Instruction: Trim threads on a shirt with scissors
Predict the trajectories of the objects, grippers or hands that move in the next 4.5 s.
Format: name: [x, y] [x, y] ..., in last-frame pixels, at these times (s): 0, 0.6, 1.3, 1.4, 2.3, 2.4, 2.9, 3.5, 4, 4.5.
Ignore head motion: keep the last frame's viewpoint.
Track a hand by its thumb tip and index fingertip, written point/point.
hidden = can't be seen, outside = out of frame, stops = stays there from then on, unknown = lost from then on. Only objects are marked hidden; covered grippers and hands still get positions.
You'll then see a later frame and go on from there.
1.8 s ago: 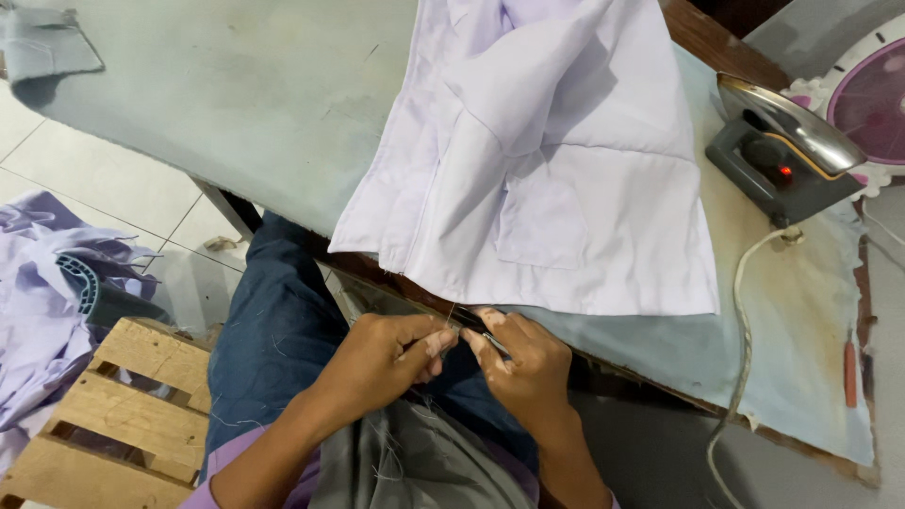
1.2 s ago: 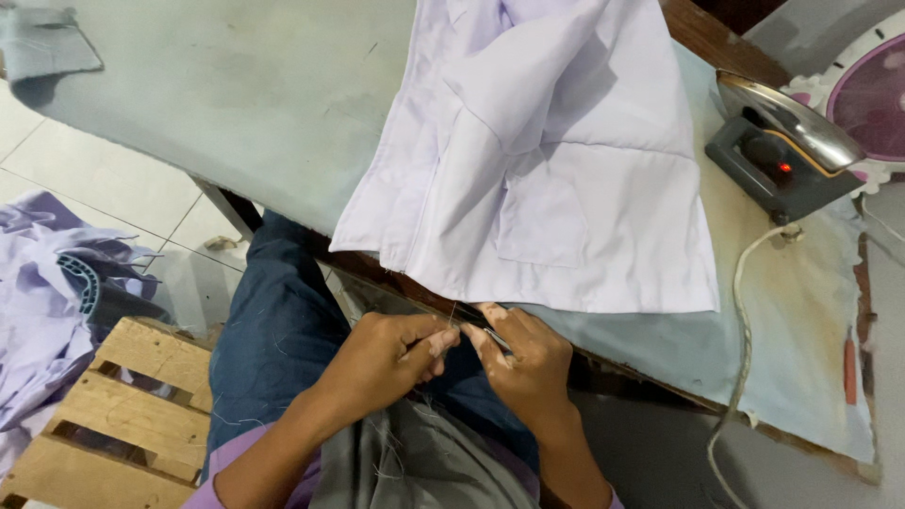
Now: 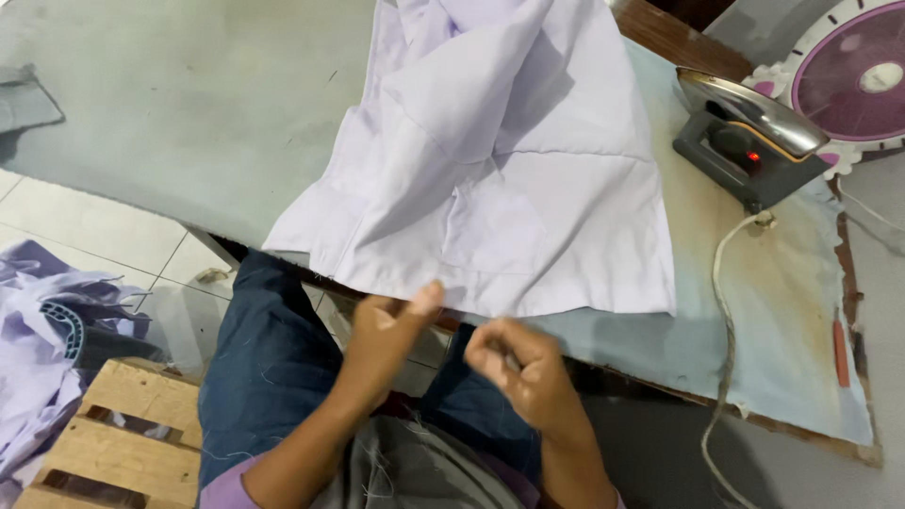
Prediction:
lavender shirt: [488, 148] [489, 157] [495, 178] [498, 178] [502, 179] [500, 179] [499, 175] [505, 179] [517, 118] outside
black thread snips: [506, 361] [502, 375] [491, 338] [502, 333] [539, 356] [541, 359] [517, 371] [500, 349] [594, 234] [564, 202]
left hand: [432, 282]/[442, 313] [441, 299]/[463, 319] [448, 307]/[447, 344] [448, 305]/[449, 342] [482, 308]/[471, 294] [481, 314]/[481, 306] [465, 314]/[460, 298] [471, 316]/[476, 314] [474, 171]/[451, 207] outside
right hand: [479, 345]/[477, 357] [470, 370]/[470, 367] [476, 336]/[485, 337] [481, 332]/[490, 330] [502, 343]/[502, 342] [504, 335]/[511, 318] [494, 361]/[494, 346] [482, 349]/[483, 342] [600, 254]/[603, 240] unknown

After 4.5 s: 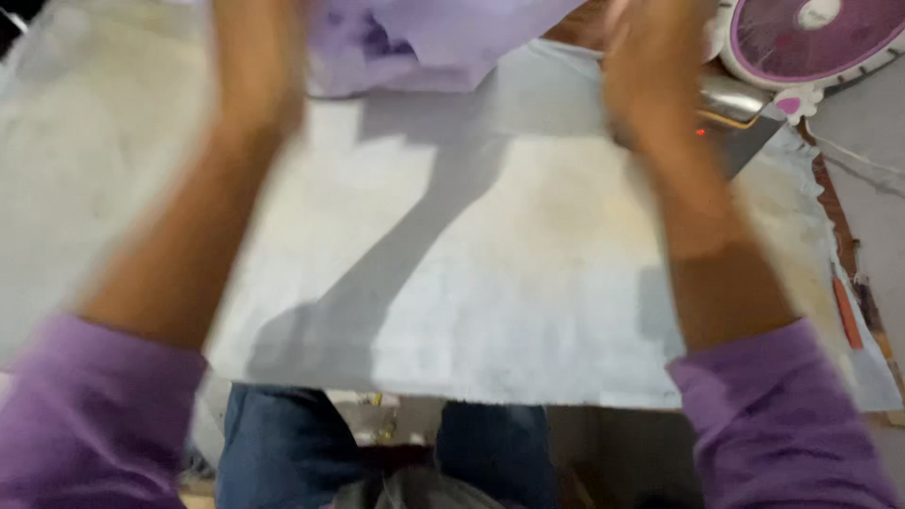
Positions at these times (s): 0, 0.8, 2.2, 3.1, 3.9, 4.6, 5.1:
lavender shirt: [417, 35] [377, 96] [369, 108] [375, 101] [370, 98] [375, 101] [365, 108]
black thread snips: [501, 244] [428, 207] [473, 235] [480, 239] [534, 205] [526, 204] [517, 215]
left hand: [345, 66]/[364, 73] [362, 203]/[389, 223] [424, 202]/[445, 215] [410, 200]/[443, 205] [426, 189]/[437, 194] [481, 191]/[490, 209] [486, 201]/[489, 213]

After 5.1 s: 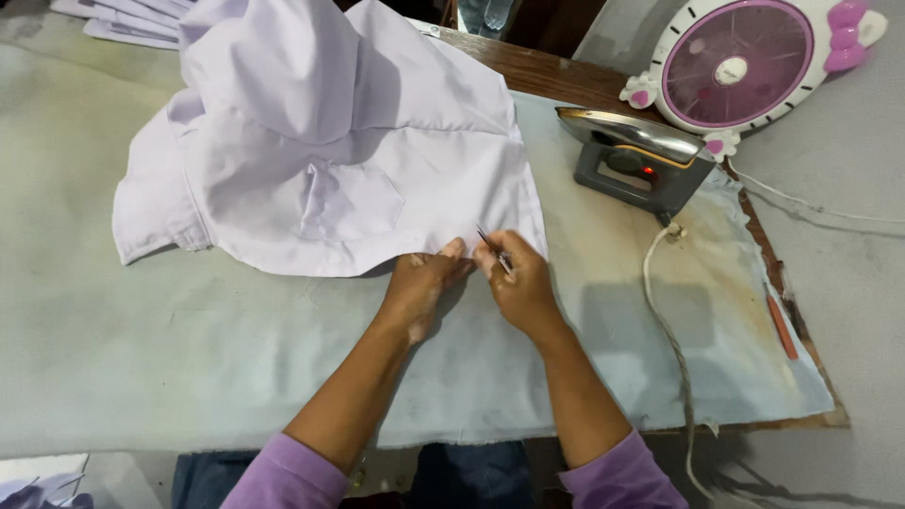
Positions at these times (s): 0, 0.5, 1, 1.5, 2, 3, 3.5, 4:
black thread snips: [495, 250] [503, 252] [501, 255] [510, 245] [536, 233] [493, 255] [495, 245] [526, 223]
left hand: [466, 238]/[465, 247] [445, 235]/[449, 244] [450, 238]/[459, 247] [465, 239]/[476, 254] [439, 244]/[456, 251] [457, 236]/[468, 248] [465, 246]/[477, 251] [415, 211]/[418, 199]
right hand: [476, 257]/[479, 256] [489, 257]/[499, 256] [488, 256]/[495, 260] [487, 254]/[492, 245] [497, 242]/[504, 232] [479, 260]/[491, 273] [472, 253]/[480, 233] [509, 221]/[492, 240]

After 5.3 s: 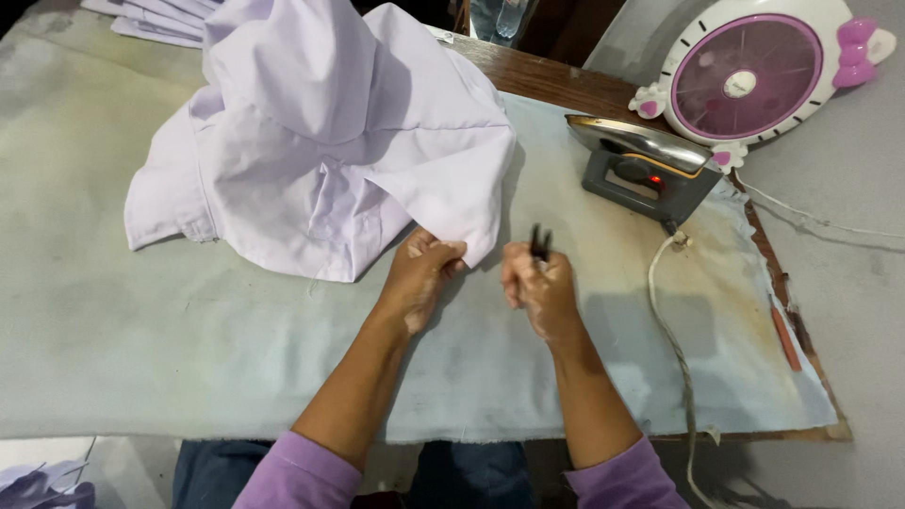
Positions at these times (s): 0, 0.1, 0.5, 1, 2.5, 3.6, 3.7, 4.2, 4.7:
lavender shirt: [339, 144] [337, 145] [340, 144] [337, 145] [337, 145] [338, 147] [334, 148] [340, 158] [349, 209]
black thread snips: [539, 246] [545, 241] [515, 246] [515, 255] [522, 245] [503, 257] [493, 254] [569, 225] [551, 231]
left hand: [462, 249]/[459, 235] [458, 245]/[453, 231] [464, 246]/[459, 229] [456, 240]/[450, 226] [480, 263]/[474, 251] [469, 263]/[469, 252] [472, 267]/[473, 254] [450, 324]/[457, 304] [390, 442]/[398, 411]
right hand: [507, 242]/[502, 269] [516, 237]/[506, 268] [482, 258]/[488, 260] [484, 264]/[480, 262] [513, 235]/[512, 229] [479, 261]/[489, 253] [474, 263]/[479, 268] [551, 219]/[525, 236] [520, 245]/[511, 244]

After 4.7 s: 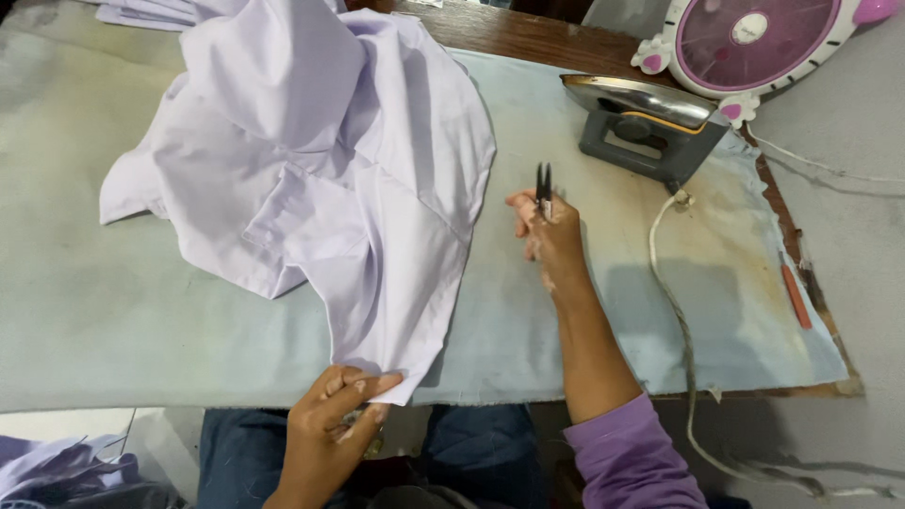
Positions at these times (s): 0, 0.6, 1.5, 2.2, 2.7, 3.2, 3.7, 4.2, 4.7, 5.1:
lavender shirt: [332, 177] [339, 175] [367, 177] [398, 184] [395, 194] [413, 190] [409, 189] [411, 195] [425, 198] [428, 203]
black thread snips: [543, 191] [568, 304] [696, 276] [425, 170] [433, 246] [441, 317] [429, 317] [431, 322] [474, 263] [501, 415]
left hand: [386, 400]/[393, 371] [386, 388]/[395, 365] [327, 266]/[317, 207] [365, 349]/[375, 350] [377, 354]/[379, 314] [392, 331]/[407, 313] [390, 333]/[408, 307] [395, 344]/[406, 315] [403, 376]/[410, 349] [407, 333]/[417, 324]
right hand: [512, 207]/[504, 207] [533, 320]/[520, 329] [667, 308]/[659, 279] [426, 161]/[417, 131] [433, 251]/[418, 248] [432, 331]/[449, 338] [420, 328]/[436, 343] [423, 328]/[441, 343] [452, 283]/[447, 296] [502, 443]/[487, 437]

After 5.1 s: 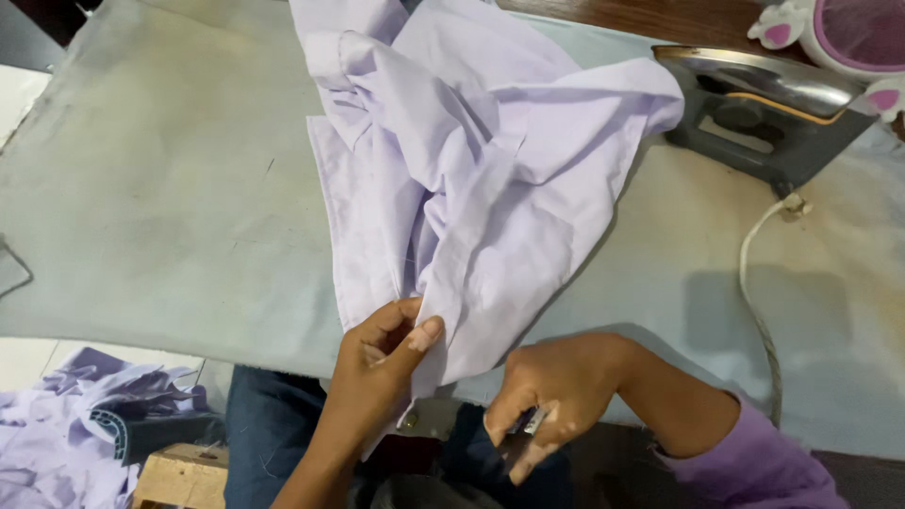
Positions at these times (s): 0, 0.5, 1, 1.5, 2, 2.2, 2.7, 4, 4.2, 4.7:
lavender shirt: [474, 184] [466, 194] [464, 193] [464, 193] [465, 187] [457, 182] stops
black thread snips: [523, 431] [477, 334] [479, 338] [484, 342] [499, 310] [529, 314] [497, 299] [557, 344] [530, 302] [514, 313]
left hand: [434, 323]/[448, 315] [427, 358]/[437, 323] [429, 364]/[437, 327] [445, 380]/[455, 352] [468, 310]/[471, 282] [455, 329]/[464, 300] [460, 345]/[472, 311] [425, 312]/[434, 300] [428, 313]/[436, 305] [418, 313]/[423, 308]
right hand: [519, 464]/[505, 452] [468, 355]/[504, 344] [472, 357]/[498, 347] [472, 371]/[474, 363] [485, 332]/[490, 337] [507, 351]/[507, 334] [483, 311]/[503, 304] [545, 361]/[547, 378] [490, 338]/[485, 308] [505, 345]/[498, 327]

